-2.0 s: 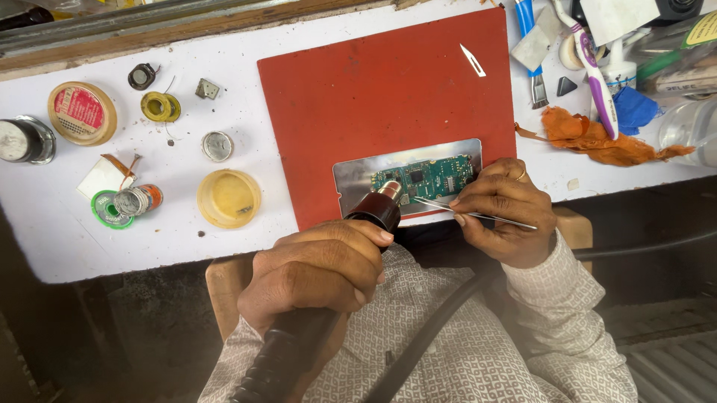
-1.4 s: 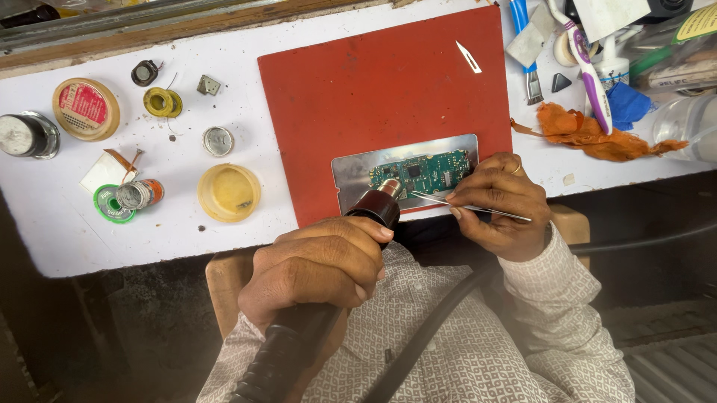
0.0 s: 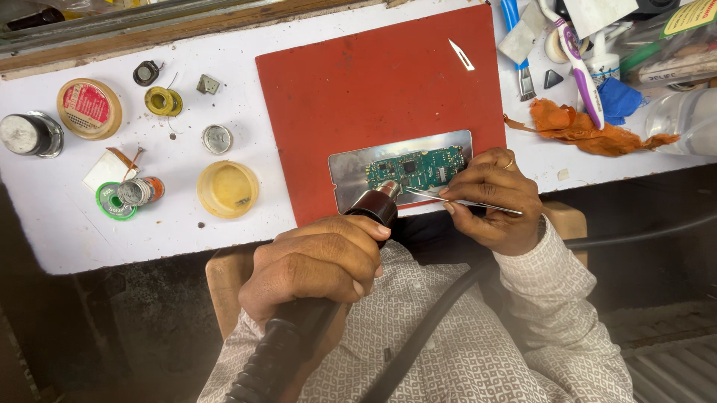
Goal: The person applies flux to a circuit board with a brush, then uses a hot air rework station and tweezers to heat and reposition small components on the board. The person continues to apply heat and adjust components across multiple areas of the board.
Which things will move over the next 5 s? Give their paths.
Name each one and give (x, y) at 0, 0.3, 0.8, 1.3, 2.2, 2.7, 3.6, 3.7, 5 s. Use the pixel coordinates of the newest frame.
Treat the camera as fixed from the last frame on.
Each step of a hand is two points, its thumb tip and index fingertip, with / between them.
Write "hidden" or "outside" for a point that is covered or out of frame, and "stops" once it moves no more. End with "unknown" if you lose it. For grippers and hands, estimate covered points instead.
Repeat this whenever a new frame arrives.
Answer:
black hot air gun with ribbed hose: (327, 275) (333, 274) (342, 262) (338, 261) (340, 260) (339, 271) (336, 261) stops
metal tweezers: (464, 201) (464, 201) (501, 203) (564, 221) (465, 186) (459, 187) (458, 187) (458, 187) (465, 184)
left hand: (325, 294)/(349, 291) (322, 294)/(357, 287) (366, 267)/(360, 272) (370, 265)/(351, 267) (369, 252)/(355, 261) (378, 254)/(366, 271) (374, 266)/(357, 275) (374, 265)/(357, 274) (371, 269)/(351, 278)
right hand: (447, 205)/(446, 195) (447, 204)/(448, 193) (476, 200)/(482, 188) (531, 208)/(540, 201) (446, 188)/(447, 178) (442, 190)/(443, 180) (440, 192)/(441, 181) (442, 191)/(442, 182) (448, 186)/(448, 176)

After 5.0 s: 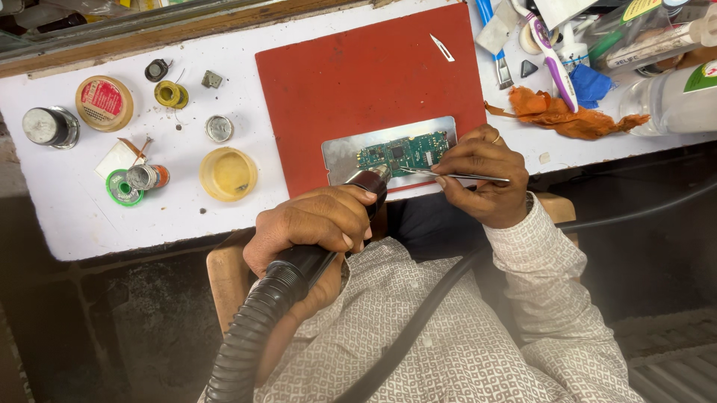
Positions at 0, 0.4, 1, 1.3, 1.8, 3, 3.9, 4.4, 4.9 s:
left hand: (360, 238)/(340, 241) (359, 235)/(345, 242) (346, 232)/(341, 237) (362, 223)/(350, 235) (359, 219)/(351, 231) (347, 236)/(350, 239) (348, 253)/(344, 245) (359, 251)/(345, 248) (343, 247)/(352, 246)

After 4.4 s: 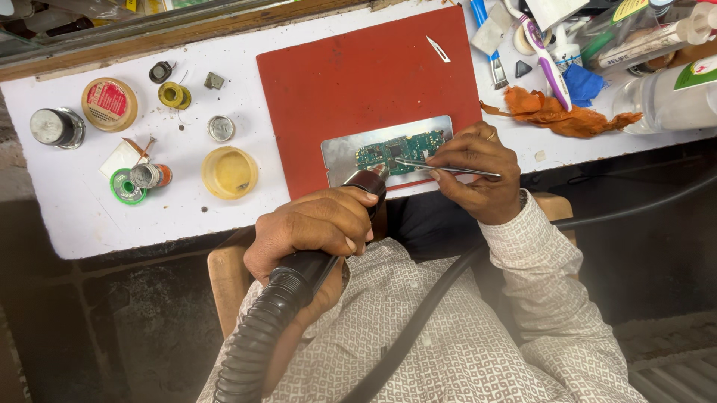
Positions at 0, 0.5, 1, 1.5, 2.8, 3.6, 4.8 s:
left hand: (356, 244)/(343, 242) (341, 239)/(350, 241) (330, 249)/(348, 241) (333, 249)/(344, 240) (341, 247)/(346, 244) (345, 238)/(347, 246) (327, 254)/(346, 242)

